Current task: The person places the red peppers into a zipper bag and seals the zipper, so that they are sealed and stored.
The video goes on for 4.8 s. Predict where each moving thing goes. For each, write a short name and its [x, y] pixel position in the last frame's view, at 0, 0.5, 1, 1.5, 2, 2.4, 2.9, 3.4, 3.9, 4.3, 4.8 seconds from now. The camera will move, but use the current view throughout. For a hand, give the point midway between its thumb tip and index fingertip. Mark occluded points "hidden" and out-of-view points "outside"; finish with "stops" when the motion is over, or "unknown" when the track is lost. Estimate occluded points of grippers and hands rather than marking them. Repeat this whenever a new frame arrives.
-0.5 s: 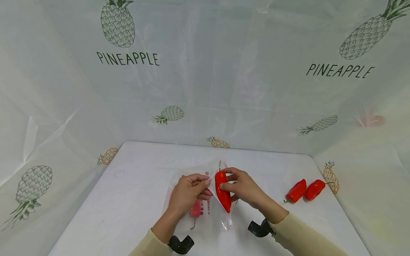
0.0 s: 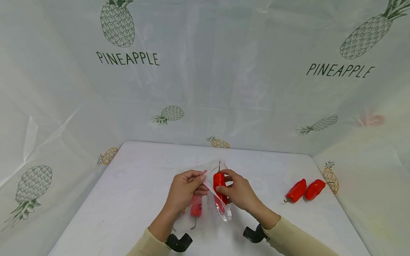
red pepper: [220, 191] [202, 206] stops
red pepper: [297, 191] [297, 191] [297, 191] [297, 191] [297, 191] [297, 189] [293, 187] [289, 184] [278, 180] [270, 179] [260, 174]
right hand: [218, 183] [219, 183] [223, 180] [246, 170] [279, 174] [304, 181] [301, 185] [299, 180] [284, 177] [274, 177] [263, 172]

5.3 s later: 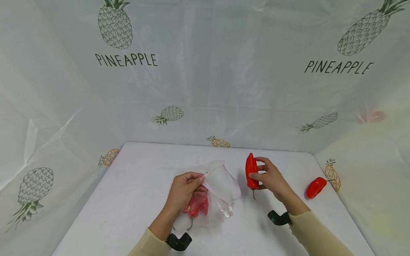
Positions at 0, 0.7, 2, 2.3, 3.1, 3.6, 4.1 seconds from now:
red pepper: [252, 172] [240, 180] [220, 181] [219, 182] [212, 185] stops
right hand: [254, 169] [240, 176] [219, 177] [218, 179] [218, 179] [226, 175] [239, 168]

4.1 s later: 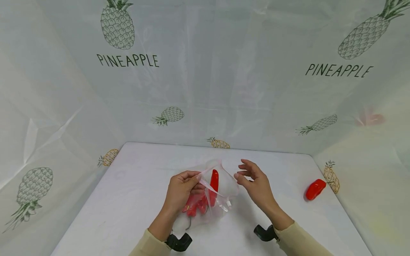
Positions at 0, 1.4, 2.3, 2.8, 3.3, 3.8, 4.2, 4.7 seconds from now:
red pepper: [315, 189] [315, 189] [313, 186] [294, 183] [275, 181] [255, 179] [245, 186] [237, 197]
right hand: [239, 170] [318, 175] [325, 185] [304, 179] [281, 175] [257, 172] [242, 178] [230, 188]

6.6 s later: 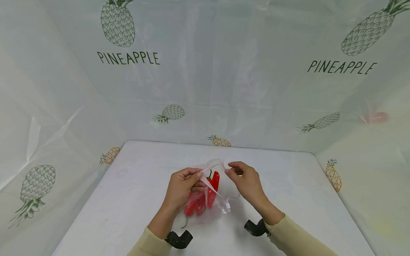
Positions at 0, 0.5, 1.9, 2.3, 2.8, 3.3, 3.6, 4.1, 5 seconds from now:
clear zipper bag: [206, 193] [206, 194] [202, 185] [218, 171] [220, 167] [215, 170] [214, 171] [214, 179] [214, 182]
left hand: [203, 175] [209, 177] [236, 218] [207, 195] [186, 166] [181, 169] [181, 179] [184, 207] [185, 210]
right hand: [228, 170] [222, 166] [232, 152] [254, 154] [263, 164] [254, 182] [253, 185] [253, 203] [256, 206]

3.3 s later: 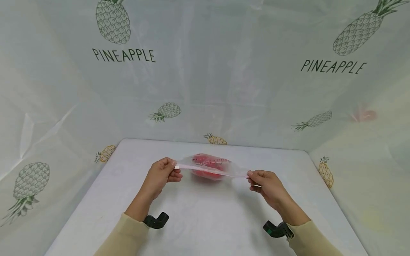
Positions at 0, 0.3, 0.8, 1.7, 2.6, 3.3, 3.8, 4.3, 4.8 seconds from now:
clear zipper bag: [211, 167] [210, 168] [209, 177] stops
left hand: [176, 166] [177, 176] [180, 205] [181, 208] stops
right hand: [249, 179] [248, 182] [247, 199] [251, 203] [249, 200] [195, 207] [183, 208] stops

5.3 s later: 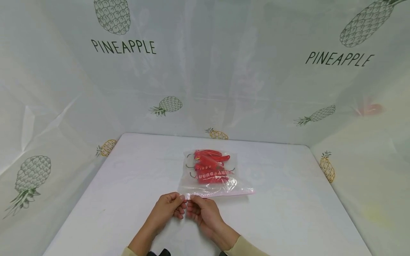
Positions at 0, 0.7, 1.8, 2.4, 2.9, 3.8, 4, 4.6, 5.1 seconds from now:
left hand: [186, 204] [186, 201] [181, 198] [181, 197] stops
right hand: [189, 202] [189, 200] [197, 198] [201, 197] [205, 196] [213, 195] [213, 196] [217, 197] [225, 196]

